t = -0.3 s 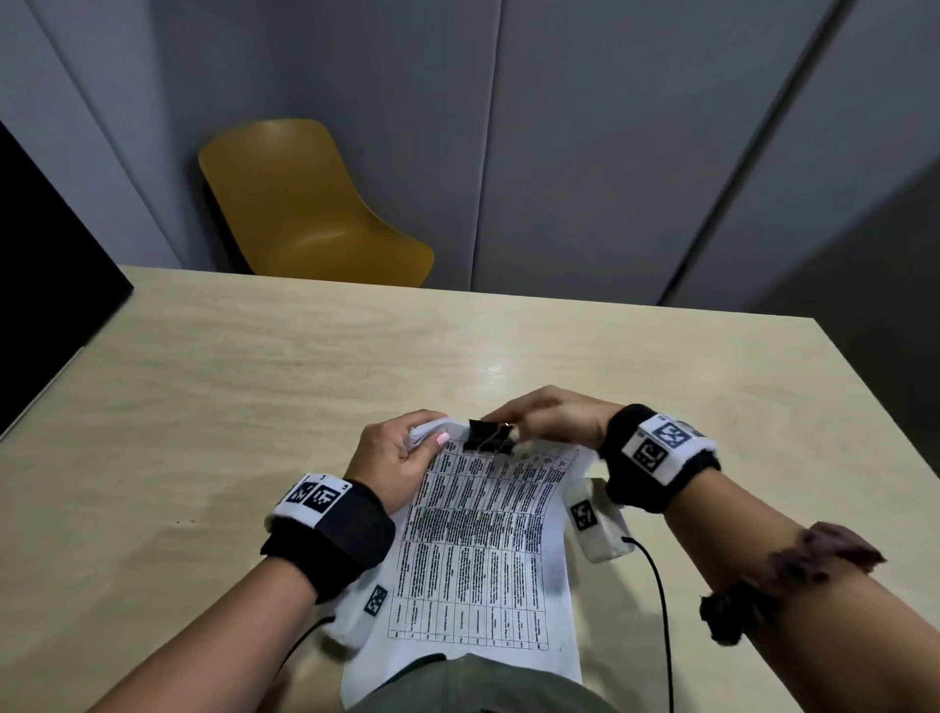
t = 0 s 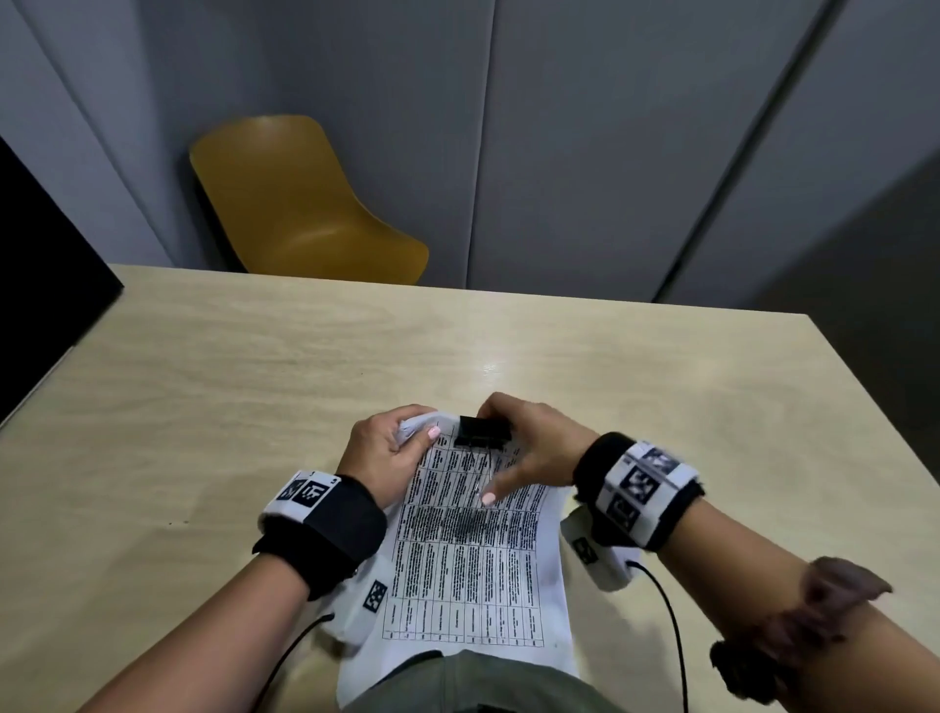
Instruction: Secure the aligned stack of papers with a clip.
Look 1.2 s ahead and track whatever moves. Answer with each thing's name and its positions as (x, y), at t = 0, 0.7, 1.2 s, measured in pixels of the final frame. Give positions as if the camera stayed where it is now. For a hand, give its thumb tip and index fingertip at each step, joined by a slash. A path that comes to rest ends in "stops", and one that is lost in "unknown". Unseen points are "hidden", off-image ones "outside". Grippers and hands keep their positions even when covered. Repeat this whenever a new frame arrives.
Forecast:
stack of printed papers: (464, 547) (461, 528) (459, 495)
black binder clip: (482, 432) (455, 419) (459, 395)
left hand: (436, 426)/(445, 414) (408, 463)/(402, 437) (372, 493)/(372, 464)
right hand: (477, 494)/(477, 433) (533, 476)/(531, 460) (528, 470)/(562, 437)

